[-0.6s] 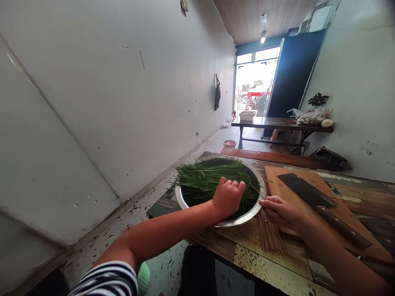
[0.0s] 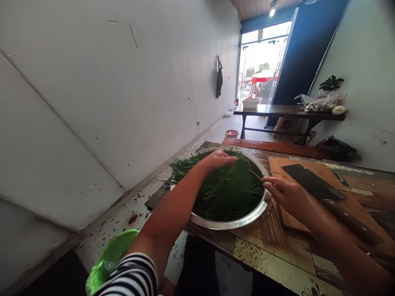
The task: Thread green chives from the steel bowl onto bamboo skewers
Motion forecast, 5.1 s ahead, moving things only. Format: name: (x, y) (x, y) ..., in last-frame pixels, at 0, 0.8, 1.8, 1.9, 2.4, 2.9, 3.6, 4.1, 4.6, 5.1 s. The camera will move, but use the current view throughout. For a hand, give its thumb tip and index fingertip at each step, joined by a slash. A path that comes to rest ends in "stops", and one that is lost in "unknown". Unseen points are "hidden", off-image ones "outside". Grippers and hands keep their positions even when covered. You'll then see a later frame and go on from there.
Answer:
bamboo skewer: (256, 175) (258, 165) (248, 166) stops
bunch of green chives: (245, 183) (241, 178) (238, 181) stops
right hand: (266, 184)/(262, 183) (260, 168)/(258, 169) (254, 174)/(253, 177) (253, 174)/(252, 178) (252, 171)/(249, 171) stops

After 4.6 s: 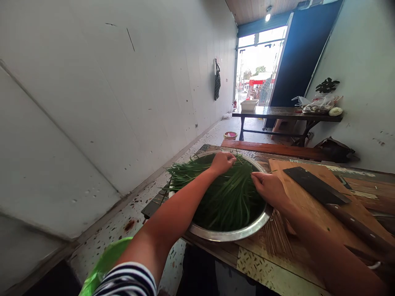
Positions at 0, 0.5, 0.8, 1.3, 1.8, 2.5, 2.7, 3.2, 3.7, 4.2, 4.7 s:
left hand: (235, 159)/(236, 163) (236, 161)/(237, 162) (236, 159)/(237, 161) (236, 159)/(237, 161) (239, 165)/(244, 166) (234, 164)/(236, 162) (234, 160)/(236, 161) (233, 163)/(237, 161) (237, 161)/(238, 161) stops

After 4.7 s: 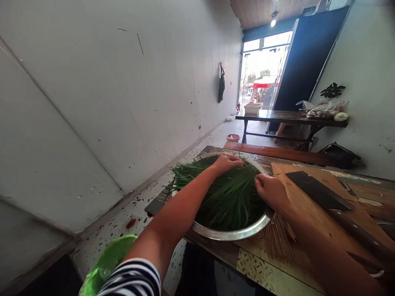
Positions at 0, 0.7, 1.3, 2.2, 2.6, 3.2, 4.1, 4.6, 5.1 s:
left hand: (243, 163)/(242, 163) (239, 163)/(240, 162) (240, 164)/(241, 162) (235, 167)/(236, 165) (238, 165)/(239, 165) (238, 166)/(239, 166) (241, 167)/(243, 166) (238, 167)/(239, 167) (238, 168)/(239, 168)

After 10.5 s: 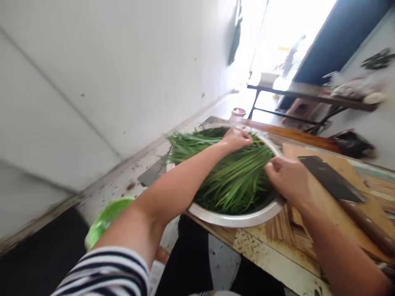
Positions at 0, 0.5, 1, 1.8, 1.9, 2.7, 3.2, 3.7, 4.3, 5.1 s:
bamboo skewer: (262, 156) (262, 156) (263, 155) (265, 156) (265, 154) (287, 141) (269, 149) stops
bunch of green chives: (244, 171) (242, 170) (243, 170) (245, 171) (245, 171) (259, 167) (249, 168) stops
left hand: (252, 142)/(253, 143) (251, 143)/(251, 143) (251, 144)/(252, 142) (252, 149)/(258, 149) (253, 142)/(259, 143) (230, 163)/(230, 156) (240, 152)/(244, 155) (248, 138)/(248, 140) (251, 136)/(250, 141) (251, 135)/(252, 138)
right hand: (270, 160)/(270, 168) (269, 164)/(269, 171) (268, 163)/(267, 170) (269, 163)/(268, 171) (271, 161)/(268, 168) (292, 147)/(282, 153) (274, 156)/(272, 159) stops

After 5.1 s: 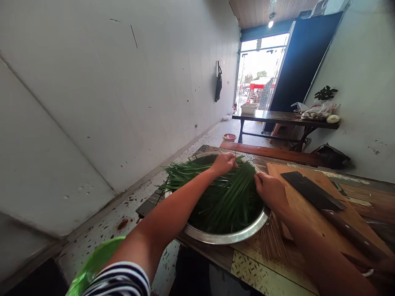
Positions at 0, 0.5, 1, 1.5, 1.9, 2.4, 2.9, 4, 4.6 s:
bamboo skewer: (251, 169) (250, 168) (251, 168) (251, 169) (251, 168) (251, 168) (251, 168) (259, 163) (252, 169)
left hand: (236, 159)/(237, 161) (235, 159)/(236, 162) (236, 160)/(237, 161) (236, 152)/(240, 160) (238, 159)/(240, 160) (237, 159)/(238, 161) (237, 159)/(238, 163) (224, 164)/(224, 167) (230, 167)/(232, 164)
right hand: (256, 176)/(256, 180) (256, 176)/(255, 180) (256, 176)/(255, 179) (256, 176)/(255, 180) (256, 176)/(255, 179) (256, 176)/(255, 179) (255, 176)/(255, 179) (262, 170)/(259, 170) (258, 176)/(259, 181)

